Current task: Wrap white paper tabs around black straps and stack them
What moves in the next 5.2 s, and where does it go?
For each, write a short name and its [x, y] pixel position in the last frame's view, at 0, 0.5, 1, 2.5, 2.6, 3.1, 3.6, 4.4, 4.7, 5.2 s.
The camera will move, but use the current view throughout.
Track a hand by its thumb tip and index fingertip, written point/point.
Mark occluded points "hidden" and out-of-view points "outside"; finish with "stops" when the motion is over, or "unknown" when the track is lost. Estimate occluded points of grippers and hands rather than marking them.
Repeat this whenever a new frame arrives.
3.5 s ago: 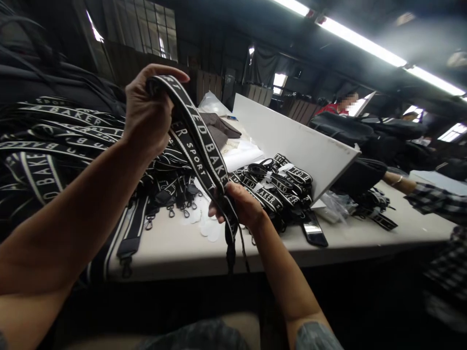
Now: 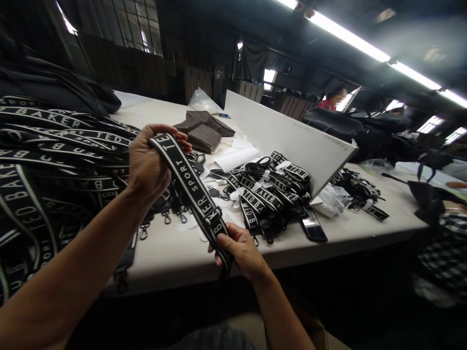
black lettered strap with clips: [188, 187] [222, 186] [221, 168] [194, 181] [195, 181] [196, 187] [207, 182] [174, 159] [176, 159] [183, 167]
white paper tab: hidden hidden hidden hidden hidden hidden hidden [199, 195] [200, 192] [215, 173]
left hand: [184, 142]/[177, 133] [197, 180]/[196, 176] [208, 167]/[210, 169] [195, 174]/[207, 172] [202, 180]/[208, 173] [205, 185]/[203, 198] [207, 184]/[212, 180] [178, 160]/[178, 162] [178, 160]/[179, 163] [186, 164]/[190, 167]
right hand: [219, 235]/[217, 239] [263, 199]/[259, 180] [241, 180]/[239, 159] [195, 168]/[199, 167] [197, 168]/[201, 168] [200, 168]/[198, 168] [215, 157]/[215, 166] [203, 202]/[205, 201] [205, 196]/[208, 196] [210, 171]/[211, 178]

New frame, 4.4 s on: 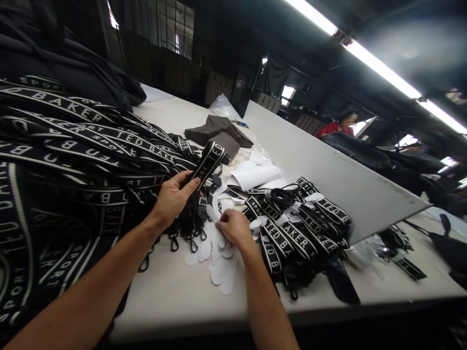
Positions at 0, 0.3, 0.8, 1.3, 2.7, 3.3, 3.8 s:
black lettered strap with clips: [200, 177] [202, 177] [209, 188] [203, 187] [223, 199] [216, 201] [211, 198]
white paper tab: [214, 216] [217, 213] [240, 197] [229, 213] [250, 195] [220, 191] [221, 197]
left hand: [206, 180]/[202, 179] [206, 180]/[203, 180] [214, 187]/[215, 187] [210, 183]/[209, 183] [226, 200]/[222, 198] [222, 198]/[221, 199] [218, 195]/[215, 208]
right hand: [218, 225]/[220, 225] [221, 219]/[225, 219] [236, 195]/[233, 200] [232, 212]/[224, 207] [247, 193]/[245, 197] [229, 199]/[229, 199] [228, 201]/[224, 201]

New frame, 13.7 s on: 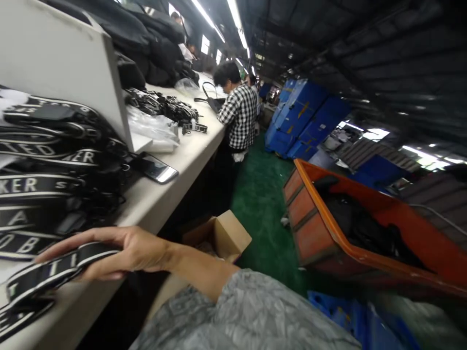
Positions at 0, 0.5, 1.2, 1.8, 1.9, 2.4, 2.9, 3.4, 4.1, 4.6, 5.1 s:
black lettered strap with clips: [62, 269] outside hidden hidden hidden hidden hidden hidden hidden hidden hidden

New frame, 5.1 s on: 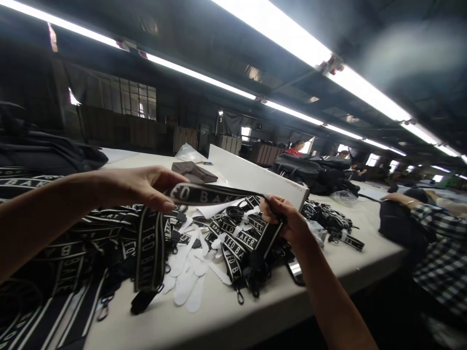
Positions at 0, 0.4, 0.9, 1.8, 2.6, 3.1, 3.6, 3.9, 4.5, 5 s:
black lettered strap with clips: [204, 194] [211, 139] [204, 176] [203, 209] [175, 208] [193, 220] [194, 208] [179, 225] [177, 240] [181, 253]
left hand: [176, 206]/[195, 199] [200, 147]/[202, 145] [195, 133]/[199, 121] unknown
right hand: [270, 200]/[271, 209] [281, 197]/[280, 204] [210, 228]/[210, 232] [201, 217]/[207, 215] [186, 210]/[191, 221] [215, 209]/[207, 231] [205, 206]/[203, 218] [182, 208]/[182, 212] [182, 229]/[189, 222] [194, 220]/[191, 214]

